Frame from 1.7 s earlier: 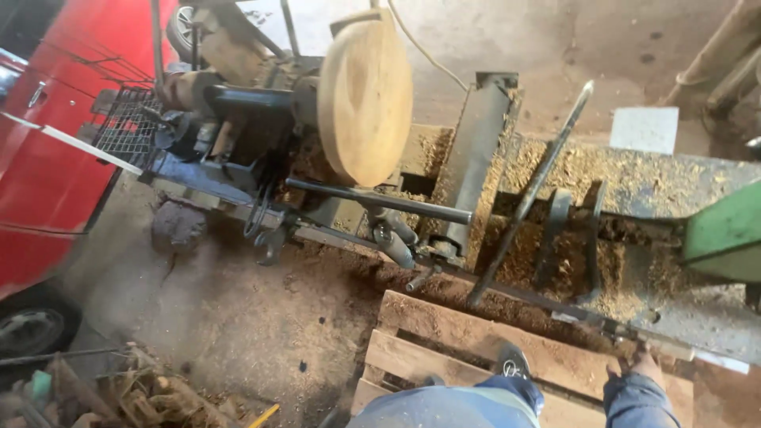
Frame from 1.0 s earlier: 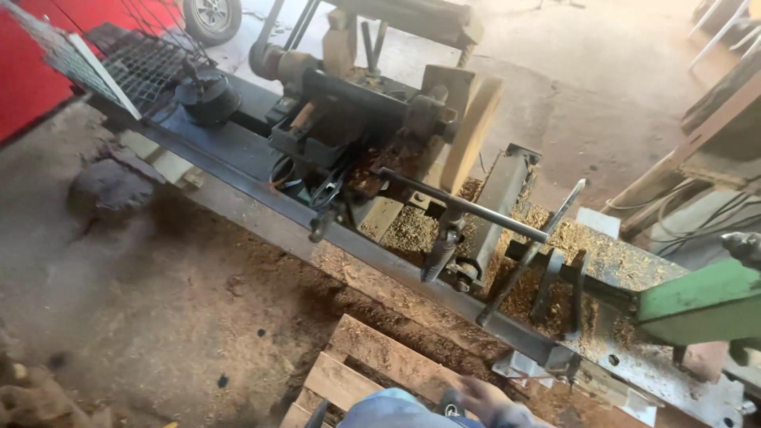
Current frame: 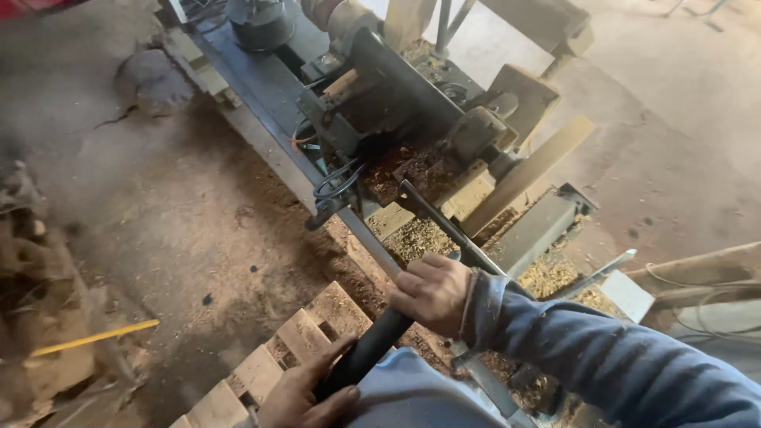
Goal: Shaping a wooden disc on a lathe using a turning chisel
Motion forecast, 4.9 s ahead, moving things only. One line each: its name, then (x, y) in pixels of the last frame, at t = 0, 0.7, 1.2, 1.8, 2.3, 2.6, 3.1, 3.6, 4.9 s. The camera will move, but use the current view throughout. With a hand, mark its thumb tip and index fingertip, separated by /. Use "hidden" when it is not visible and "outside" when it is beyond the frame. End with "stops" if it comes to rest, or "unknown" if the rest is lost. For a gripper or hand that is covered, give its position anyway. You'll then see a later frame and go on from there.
turning chisel with thick black handle: (375, 342) (386, 302) (387, 298) (389, 293) stops
left hand: (354, 389)/(352, 336) (365, 349)/(365, 305) (364, 347)/(363, 301) (360, 343)/(356, 298) (360, 337)/(364, 297) stops
right hand: (388, 302)/(395, 298) (406, 246)/(420, 262) (408, 244)/(423, 258) (425, 239)/(426, 256) (422, 238)/(423, 255) (414, 236)/(422, 253) (408, 234)/(421, 253) (404, 232)/(418, 253) (422, 234)/(432, 256)

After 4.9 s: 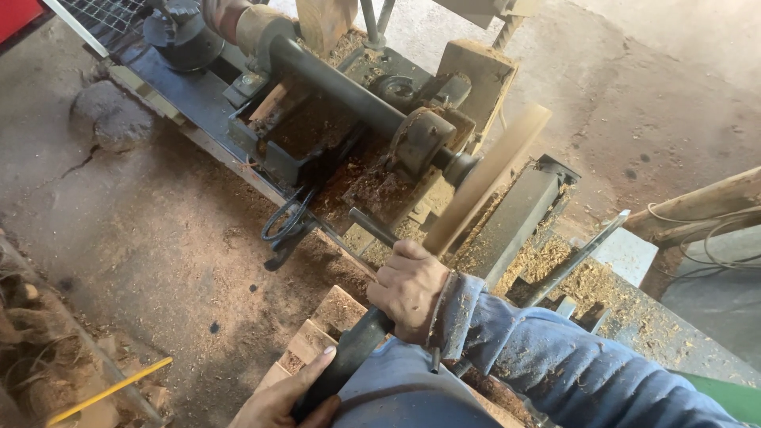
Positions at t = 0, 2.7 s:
right hand: (382, 267)/(398, 290) (363, 275)/(379, 298)

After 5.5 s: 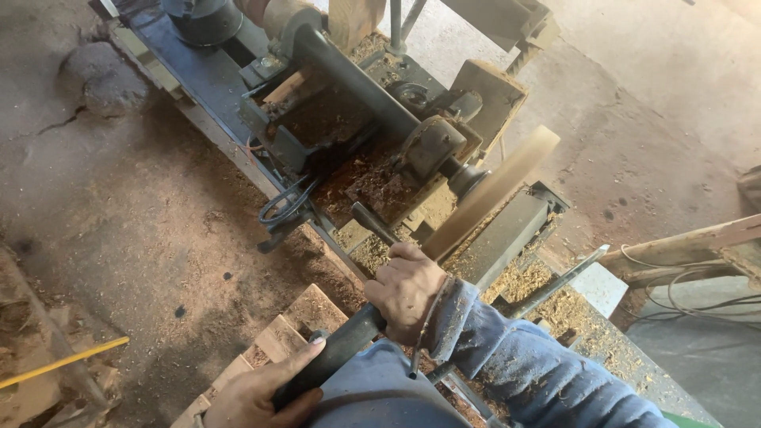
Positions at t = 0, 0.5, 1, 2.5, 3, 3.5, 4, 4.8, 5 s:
right hand: (395, 261)/(416, 282) (382, 268)/(384, 298) (363, 278)/(370, 296) (365, 269)/(370, 290) (362, 266)/(370, 292) (355, 266)/(371, 293) (362, 274)/(371, 293) (355, 269)/(370, 293) (351, 264)/(364, 288)

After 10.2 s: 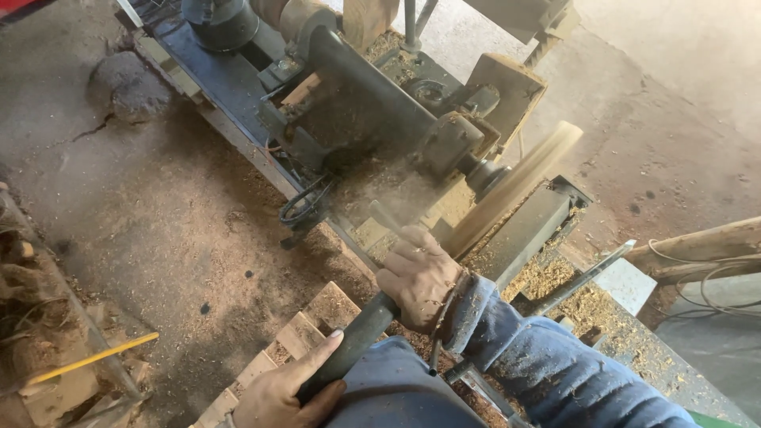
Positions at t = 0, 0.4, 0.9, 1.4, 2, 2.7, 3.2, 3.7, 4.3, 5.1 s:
left hand: (338, 389)/(337, 333) (333, 387)/(332, 333) (329, 384)/(332, 330) (326, 385)/(331, 330) (332, 385)/(332, 330) (337, 390)/(337, 335) (338, 386)/(337, 333) (340, 388)/(337, 335) (339, 389)/(336, 335) (327, 379)/(330, 325)

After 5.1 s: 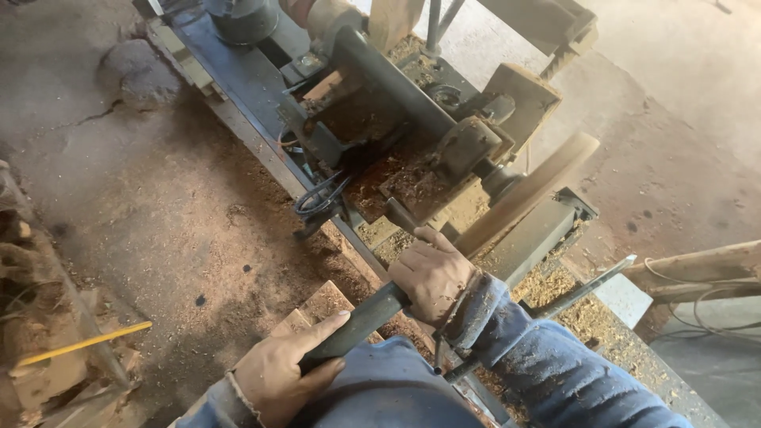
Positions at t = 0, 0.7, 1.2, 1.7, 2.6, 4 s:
turning chisel with thick black handle: (371, 315) (368, 362) outside outside (607, 395) (607, 395)
slim curved dark turning tool: hidden (566, 387) (566, 387) (566, 387) (566, 387) (438, 311)
left hand: (339, 366)/(344, 314) (308, 380)/(336, 345) (338, 403)/(388, 356) (379, 425)/(413, 399) outside/(482, 419) (403, 403)/(427, 356)
right hand: (391, 255)/(400, 282) (411, 345)/(408, 345) outside outside outside (409, 404)/(420, 389)

